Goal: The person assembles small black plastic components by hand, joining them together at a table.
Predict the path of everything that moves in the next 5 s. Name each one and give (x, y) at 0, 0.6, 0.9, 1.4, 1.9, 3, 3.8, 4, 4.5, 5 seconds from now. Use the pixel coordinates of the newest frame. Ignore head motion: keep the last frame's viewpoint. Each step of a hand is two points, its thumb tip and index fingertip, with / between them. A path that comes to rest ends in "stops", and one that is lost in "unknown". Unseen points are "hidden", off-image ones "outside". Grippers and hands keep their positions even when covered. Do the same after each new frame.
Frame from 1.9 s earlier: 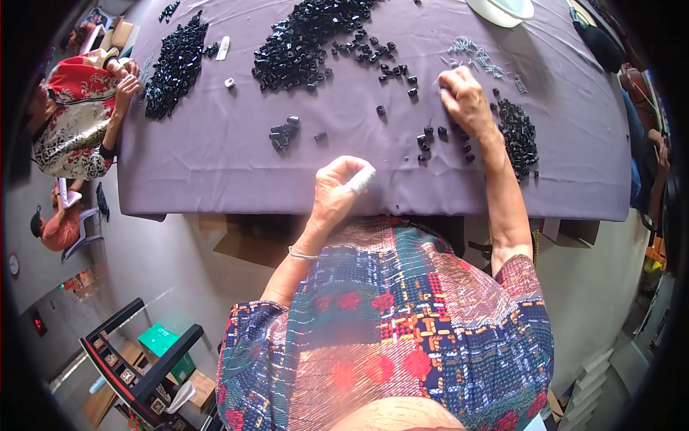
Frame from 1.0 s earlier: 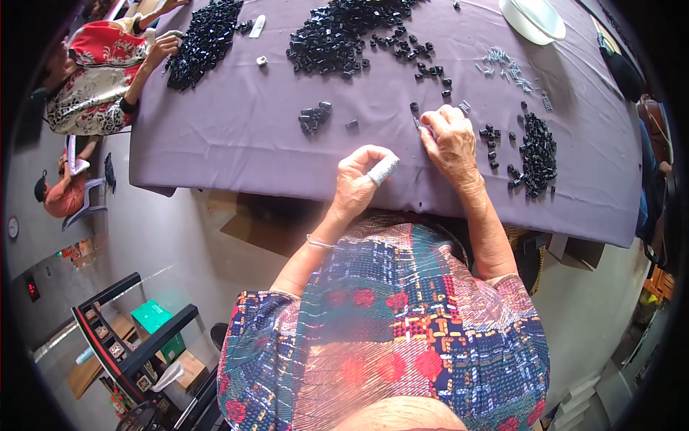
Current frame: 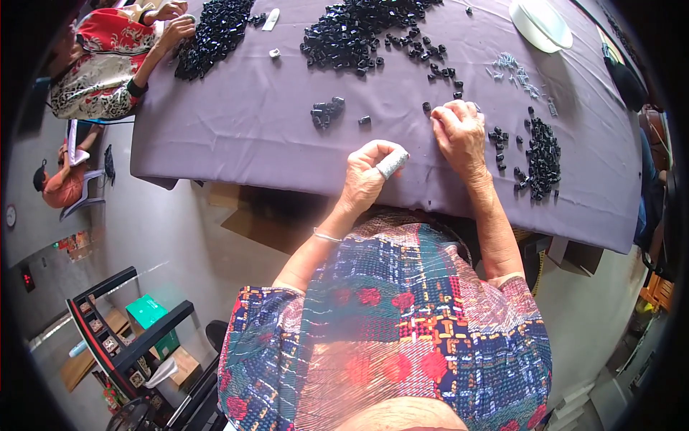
small black plastic insert: (408, 156) (422, 154) (424, 159) (422, 164) hidden (418, 170) (421, 170) (421, 169) (425, 178) (422, 178)
black plastic cap: hidden hidden hidden hidden hidden (453, 154) (443, 159) (438, 169) (432, 176) (429, 177)
small metal spring: hidden (426, 154) (426, 161) (424, 166) hidden (422, 167) (426, 168) (425, 168) hidden hidden
left hand: (402, 156)/(404, 154) (411, 157)/(417, 154) (413, 162)/(419, 160) (416, 167)/(417, 164) (411, 182)/(415, 181) (409, 173)/(414, 170) (413, 177)/(418, 172) (416, 178)/(417, 170) (418, 186)/(422, 176) (415, 185)/(418, 177)
right hand: (436, 121)/(436, 115) (429, 158)/(429, 152) (431, 165)/(431, 159) (425, 169)/(426, 164) (422, 183)/(421, 179) (452, 161)/(454, 144) (446, 167)/(449, 154) (441, 178)/(445, 162) (435, 184)/(437, 173) (432, 185)/(433, 176)

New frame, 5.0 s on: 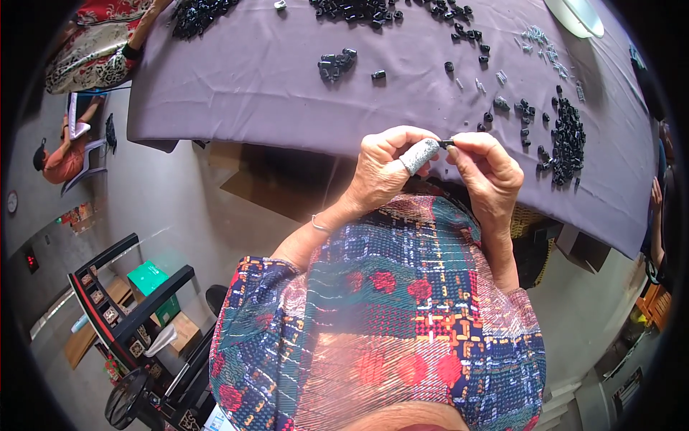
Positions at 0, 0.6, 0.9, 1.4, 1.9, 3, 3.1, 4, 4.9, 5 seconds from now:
small metal spring: (459, 83) (459, 83) (459, 83) (459, 83) (459, 83) (459, 83) (459, 83) hidden (475, 115) (470, 111)
left hand: (433, 150)/(436, 141) (424, 149)/(432, 150) (429, 146)/(440, 150) (439, 153)/(443, 159) (429, 155)/(425, 163) (360, 78)/(354, 72) (357, 74)/(351, 67) (446, 54)/(444, 43) (446, 98)/(449, 95) (448, 109)/(451, 102)
right hand: (451, 153)/(454, 142) (438, 159)/(444, 145) (442, 161)/(452, 138) (443, 168)/(448, 142) (425, 172)/(435, 154) (460, 94)/(466, 88) (457, 90)/(464, 84) (487, 118)/(491, 107) (472, 117)/(473, 113) (470, 118)/(471, 113)

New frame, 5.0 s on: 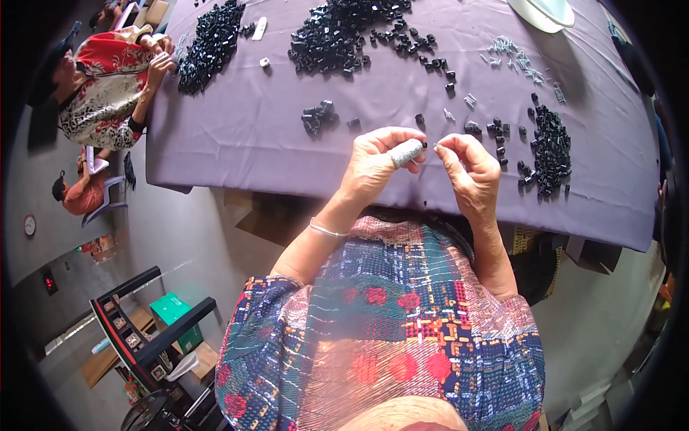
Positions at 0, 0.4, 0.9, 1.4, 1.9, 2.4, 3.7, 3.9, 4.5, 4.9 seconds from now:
black plastic cap: (420, 120) (420, 120) (420, 120) (420, 120) (419, 124) (422, 150) (404, 165) (406, 167) (422, 171) (417, 178)
small black plastic insert: (424, 144) (425, 155) (420, 162) (406, 154) (405, 153) (405, 153) (407, 165) hidden hidden hidden
small metal spring: (434, 147) (427, 159) (421, 163) (407, 154) (405, 151) (407, 151) hidden hidden hidden hidden
left hand: (416, 147)/(420, 138) (419, 160)/(422, 149) (413, 166)/(417, 158) (395, 157)/(401, 149) (395, 156)/(400, 148) (395, 154)/(400, 146) (401, 170)/(404, 160) (401, 167)/(407, 161) (420, 172)/(425, 174) (415, 175)/(418, 180)
right hand: (440, 150)/(441, 145) (434, 161)/(436, 153) (427, 167)/(428, 163) (442, 138)/(443, 126) (429, 129)/(432, 121) (433, 155)/(434, 142) (417, 171)/(418, 162) (416, 176)/(419, 162) (427, 182)/(428, 163) (417, 190)/(423, 171)

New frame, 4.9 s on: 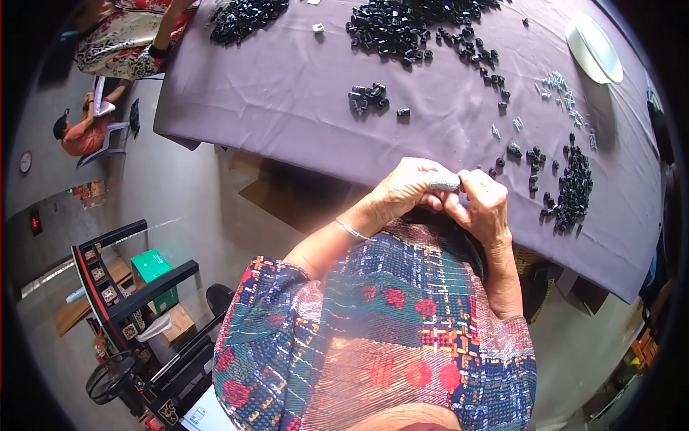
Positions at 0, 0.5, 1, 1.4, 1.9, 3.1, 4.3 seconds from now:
small black plastic insert: hidden hidden hidden hidden hidden (476, 179) (451, 169)
left hand: (452, 179)/(451, 184) (451, 180)/(442, 185) (444, 177)/(443, 176) (386, 116)/(395, 108) (415, 138)/(423, 129) (466, 179)/(470, 167) (447, 171)/(447, 167)
right hand: (449, 194)/(459, 177) (440, 190)/(457, 184) (435, 190)/(452, 189) (523, 160)/(525, 154) (524, 162)/(527, 153) (478, 185)/(484, 177) (489, 134)/(492, 130)

